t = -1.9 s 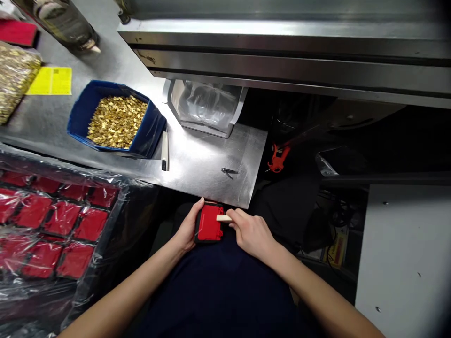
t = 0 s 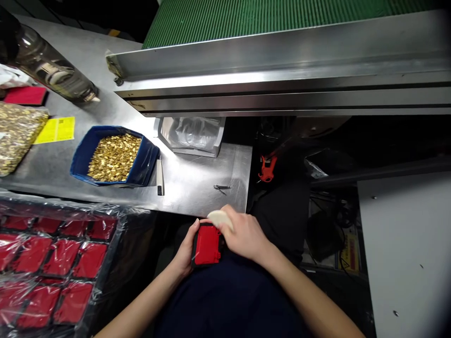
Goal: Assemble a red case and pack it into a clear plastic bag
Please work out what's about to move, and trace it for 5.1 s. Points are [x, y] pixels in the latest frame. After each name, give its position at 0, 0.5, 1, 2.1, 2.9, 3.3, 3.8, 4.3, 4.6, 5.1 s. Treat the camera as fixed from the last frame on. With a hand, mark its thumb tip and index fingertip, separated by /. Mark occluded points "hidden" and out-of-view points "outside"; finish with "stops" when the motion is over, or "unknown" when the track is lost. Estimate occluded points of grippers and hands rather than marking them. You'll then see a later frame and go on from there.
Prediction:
red case with black trim: [207, 244] [211, 246] [204, 252] [198, 272] [211, 298] [221, 279] [202, 262] [209, 241] [209, 243] [225, 236]
beige half-round tool: [220, 219] [230, 228] [192, 175] stops
orange air blow gun: [267, 169] [267, 169] [267, 169] [252, 265] [269, 234] [264, 250] [273, 189] [262, 175] [264, 172] [268, 169]
left hand: [202, 219]/[213, 222] [201, 222]/[213, 222] [192, 229]/[207, 222] [189, 245]/[204, 231] [218, 305]/[214, 235] [219, 286]/[225, 231] [188, 239]/[205, 223] [203, 222]/[208, 213] [206, 219]/[210, 214] [219, 211]/[225, 216]
right hand: [225, 224]/[223, 220] [233, 230]/[233, 230] [224, 171]/[226, 169] [265, 264]/[273, 261] [277, 247]/[300, 245] [275, 259]/[292, 258] [279, 181]/[268, 174] [262, 173]/[259, 163] [268, 171]/[266, 163] [234, 239]/[234, 249]

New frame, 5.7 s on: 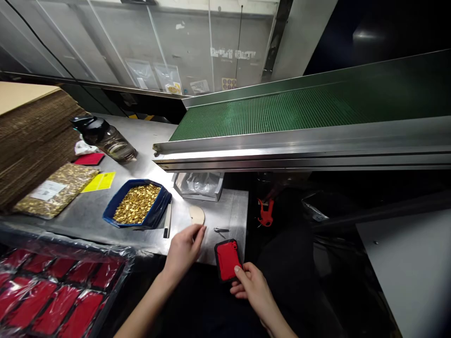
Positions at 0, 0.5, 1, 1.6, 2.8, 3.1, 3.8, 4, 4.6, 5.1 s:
red case with black trim: [228, 260] [226, 247] [226, 247] [226, 247] [226, 247] [226, 247] [240, 243] [242, 247] [239, 256] [237, 253]
small clear plastic bag: hidden hidden [198, 182] [245, 230] [225, 253] [212, 270] [202, 258] [212, 254] [229, 242] [233, 248]
left hand: [207, 229]/[207, 232] [210, 179]/[205, 181] [201, 182]/[202, 189] [243, 241]/[241, 235] [210, 241]/[205, 247] [210, 272]/[202, 274] [188, 251]/[178, 274] [201, 247]/[192, 267] [215, 254]/[218, 255] [234, 270]/[236, 272]
right hand: [236, 263]/[236, 274] [243, 275]/[240, 289] [246, 265]/[244, 279] [241, 227]/[241, 237] [248, 257]/[243, 251] [220, 258]/[222, 248] [245, 251]/[244, 249] [247, 264]/[246, 259] [241, 270]/[242, 270] [235, 267]/[241, 273]

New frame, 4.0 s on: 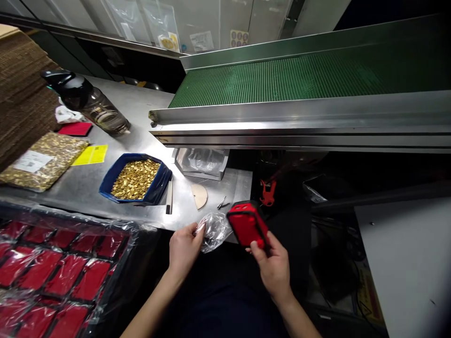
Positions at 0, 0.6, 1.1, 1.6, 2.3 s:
red case with black trim: [247, 225] [243, 234] [241, 231] [232, 240] [228, 241]
small clear plastic bag: [214, 231] [232, 220] [237, 226] [226, 234] [226, 244]
left hand: [203, 224]/[195, 243] [217, 231]/[221, 232] [237, 246]/[239, 248] [223, 228]/[215, 240] [207, 234]/[200, 247]
right hand: [251, 240]/[249, 236] [243, 246]/[244, 246] [238, 243]/[243, 248] [234, 264]/[234, 253] [254, 267]/[246, 266]

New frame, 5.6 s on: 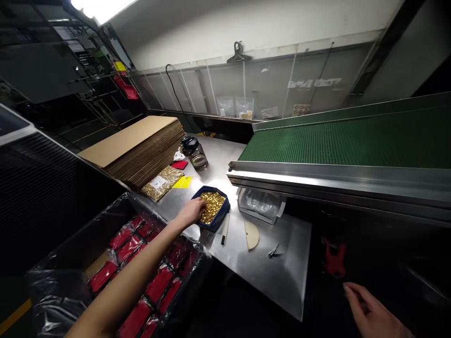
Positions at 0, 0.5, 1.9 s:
left hand: [209, 209]/[206, 208] [212, 199]/[208, 199] [337, 314]/[324, 290]
right hand: [348, 293]/[345, 290] [354, 293]/[349, 289] [349, 307]/[340, 305]

